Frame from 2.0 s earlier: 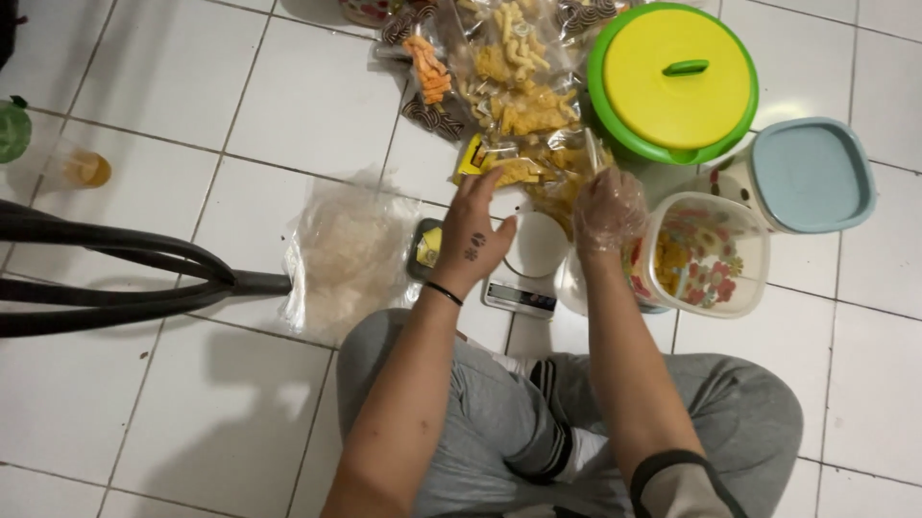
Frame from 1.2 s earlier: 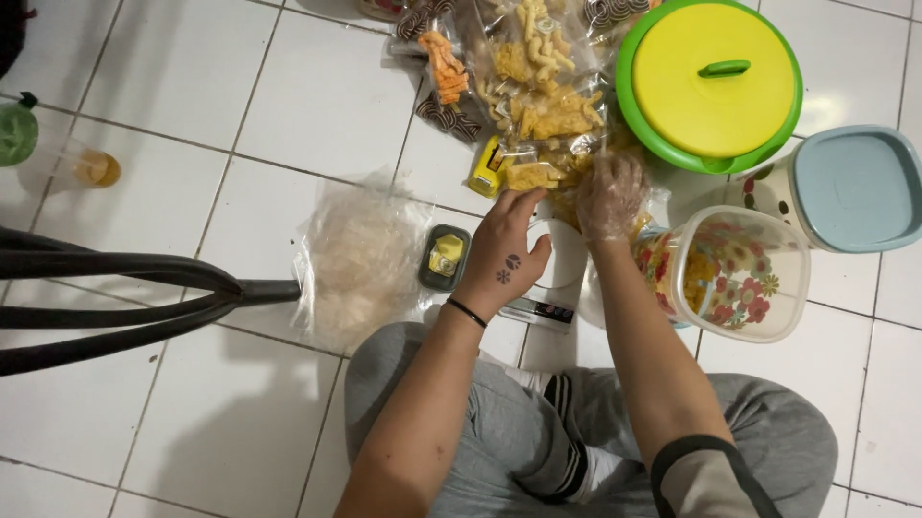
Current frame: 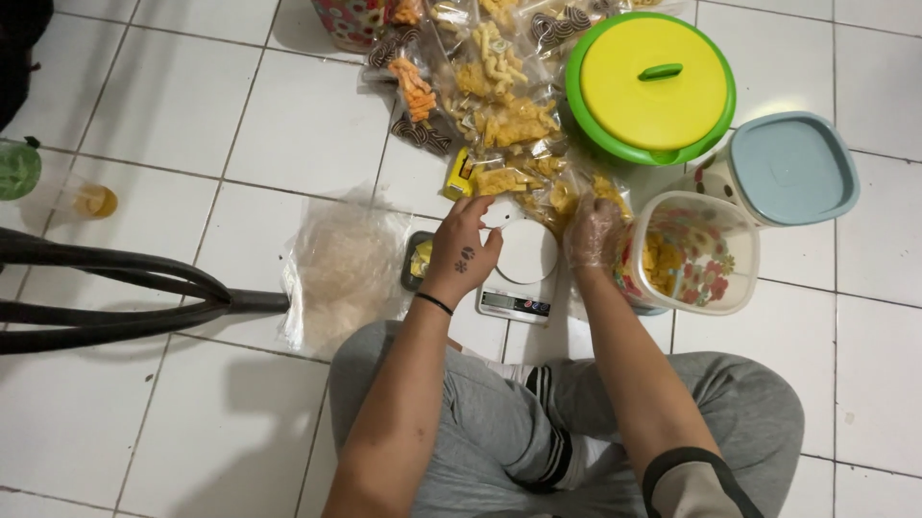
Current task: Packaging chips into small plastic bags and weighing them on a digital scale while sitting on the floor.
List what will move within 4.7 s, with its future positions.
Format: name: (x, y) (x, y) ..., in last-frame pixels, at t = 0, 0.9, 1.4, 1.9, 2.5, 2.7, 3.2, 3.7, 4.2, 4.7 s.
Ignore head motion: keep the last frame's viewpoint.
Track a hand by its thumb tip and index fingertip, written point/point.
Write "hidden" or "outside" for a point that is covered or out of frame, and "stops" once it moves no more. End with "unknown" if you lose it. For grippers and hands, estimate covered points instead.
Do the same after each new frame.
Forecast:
open floral plastic container: (687, 253) (687, 253) (687, 253) (687, 253) (687, 253) (687, 253) (687, 246) (665, 234) (653, 231) (656, 233)
left hand: (496, 232)/(492, 201) (505, 228)/(508, 197) (502, 228)/(506, 200) (503, 231)/(505, 204) (497, 232)/(502, 207) (495, 234)/(499, 207) (489, 243)/(490, 220) (493, 253)/(495, 231) (421, 264)/(418, 239) (305, 322)/(286, 302)
right hand: (584, 215)/(585, 207) (538, 210)/(562, 160) (541, 187)/(561, 139) (517, 205)/(573, 142) (537, 209)/(574, 167) (547, 253)/(555, 212) (713, 260)/(774, 241) (681, 253)/(737, 234) (676, 249)/(727, 231) (458, 281)/(454, 247)

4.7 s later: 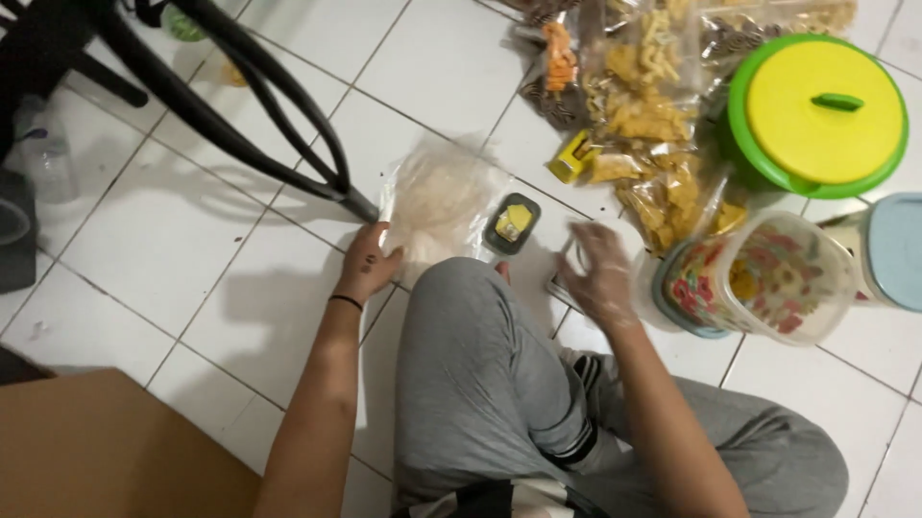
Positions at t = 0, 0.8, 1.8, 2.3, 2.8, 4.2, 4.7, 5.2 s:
small clear plastic bag: hidden (441, 221) (444, 208) (448, 197) (586, 195) (646, 277) (661, 266) (655, 297)
left hand: (401, 250)/(386, 227) (428, 268)/(412, 241) (433, 184)/(429, 203) (414, 181)/(428, 179) (549, 185)/(559, 187) (660, 271)/(636, 243) (658, 271)/(654, 290) (674, 261)/(679, 277)
right hand: (558, 258)/(569, 224) (461, 220)/(463, 219) (436, 226)/(440, 218) (472, 192)/(477, 181) (656, 229)/(656, 209) (678, 299)/(691, 303) (661, 306)/(670, 298) (701, 285)/(677, 286)

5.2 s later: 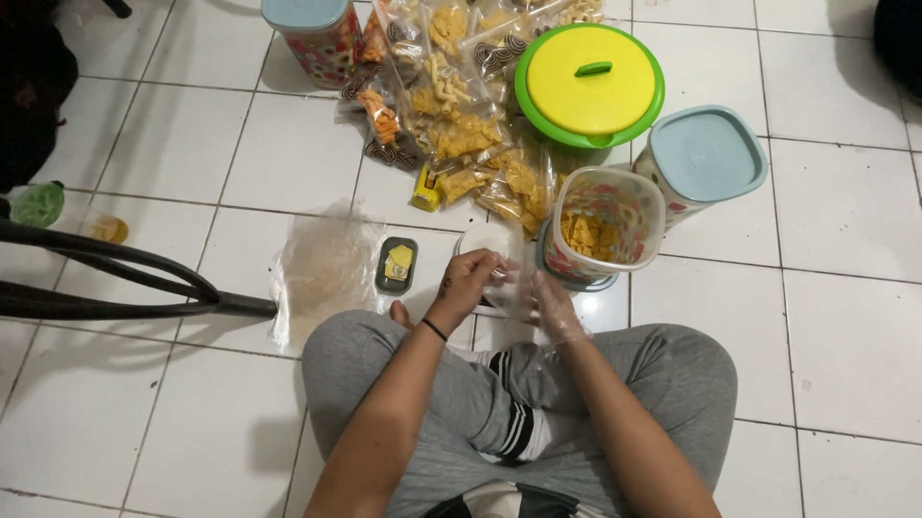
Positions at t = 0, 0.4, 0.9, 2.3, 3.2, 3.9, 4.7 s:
small clear plastic bag: (507, 291) (493, 272) (514, 277) (502, 290) (516, 291) (519, 275) (500, 265)
left hand: (500, 256)/(510, 268) (450, 261)/(454, 278) (530, 276)/(519, 281) (512, 260)/(496, 288) (507, 274)/(497, 295) (526, 279)/(518, 302) (521, 285)/(514, 306)
right hand: (535, 267)/(535, 274) (533, 281)/(542, 274) (535, 283)/(536, 285) (510, 298)/(505, 296) (529, 303)/(528, 290) (531, 315)/(531, 301) (523, 296)/(515, 291)

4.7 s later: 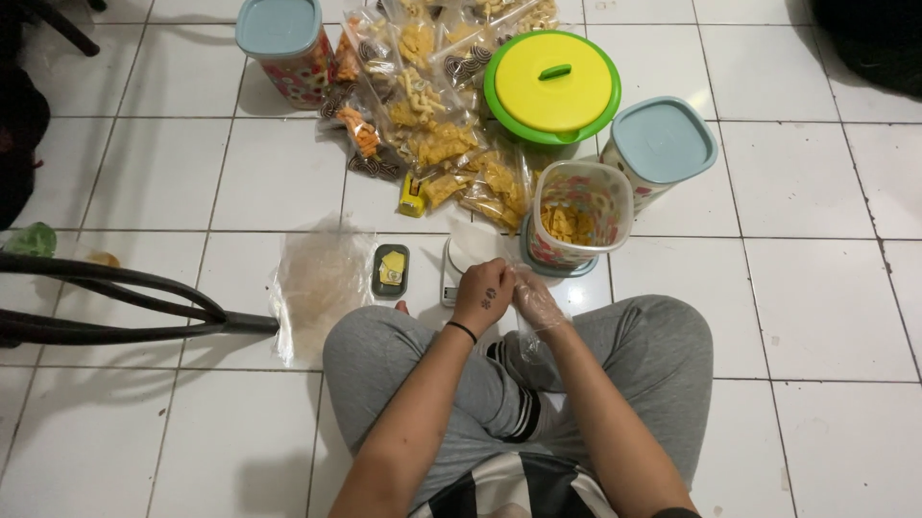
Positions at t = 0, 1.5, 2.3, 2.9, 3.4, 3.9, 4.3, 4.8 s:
small clear plastic bag: (484, 250) (499, 274) (491, 265) (490, 264) (491, 262) (495, 260) (490, 261) (482, 254)
left hand: (506, 266)/(501, 286) (506, 254)/(491, 241) (478, 248)/(487, 257) (475, 254)/(488, 260) (471, 249)/(479, 260) (473, 244)/(479, 247) (473, 250)/(473, 250) (470, 251)/(475, 251)
right hand: (509, 278)/(501, 275) (500, 295)/(489, 243) (489, 259)/(488, 292) (501, 284)/(489, 249) (492, 286)/(483, 269) (522, 252)/(510, 251) (566, 253)/(554, 247) (544, 251)/(544, 222)

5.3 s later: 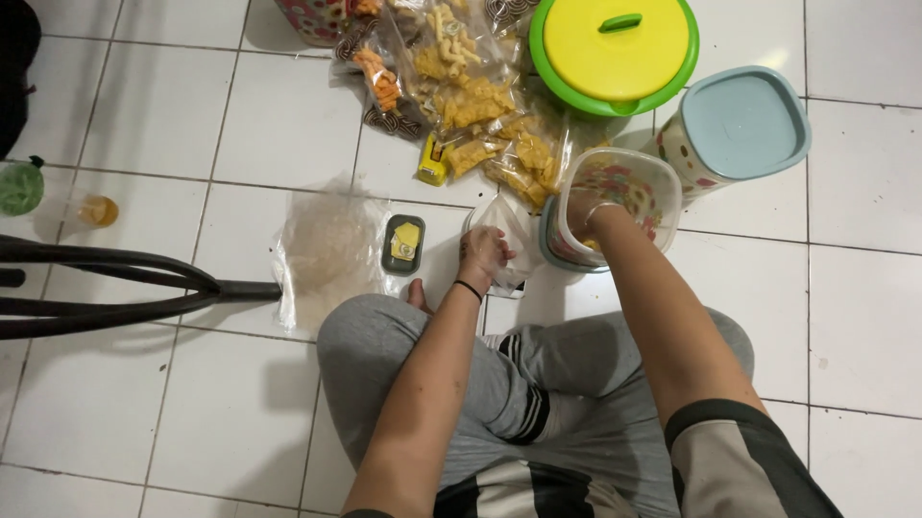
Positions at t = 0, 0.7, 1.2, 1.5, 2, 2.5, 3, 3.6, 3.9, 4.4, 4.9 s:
handful of yellow chips: hidden (587, 208) (563, 216) (531, 233) (524, 243) (513, 247) (504, 243) (512, 251) stops
handful of yellow chips: hidden hidden hidden hidden hidden hidden hidden hidden hidden (588, 211) (548, 215)
left hand: (498, 234)/(502, 233) (483, 234)/(495, 237) (490, 236)/(498, 240) (487, 237)/(496, 239) (486, 219)/(498, 225) (484, 213)/(497, 225) stops
right hand: (562, 235)/(566, 213) (581, 222)/(571, 208) (568, 237)/(563, 205) (519, 258)/(511, 230) (524, 260)/(512, 234) (532, 277)/(519, 253) (574, 215)/(567, 198) (564, 246)/(561, 217) (571, 251)/(571, 231) (592, 229)/(591, 220) (556, 236)/(546, 207)

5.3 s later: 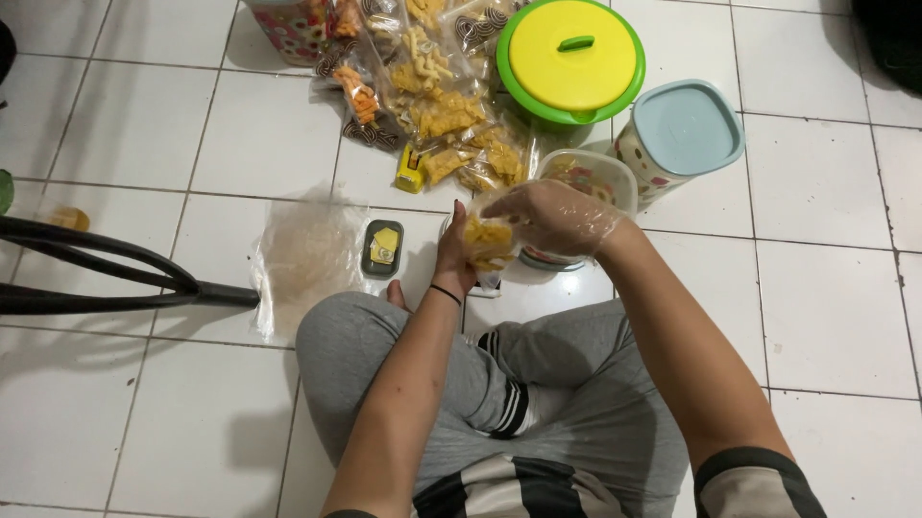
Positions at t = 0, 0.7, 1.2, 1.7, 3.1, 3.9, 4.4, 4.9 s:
small clear plastic bag: (491, 239) (472, 223) (477, 213) (477, 223) (479, 221) (475, 219) (468, 225) (522, 236)
left hand: (455, 200)/(482, 208) (429, 198)/(442, 216) (461, 223)/(455, 213) (438, 223)/(442, 222) (432, 225)/(433, 227) (436, 223)/(435, 224) (440, 226)/(437, 224) (506, 247)/(506, 233)
right hand: (516, 228)/(483, 212) (457, 247)/(494, 192) (493, 170)/(485, 186) (502, 187)/(496, 181) (558, 177)/(553, 160) (483, 268)/(500, 233) (489, 210)/(493, 214) (562, 228)/(562, 228)

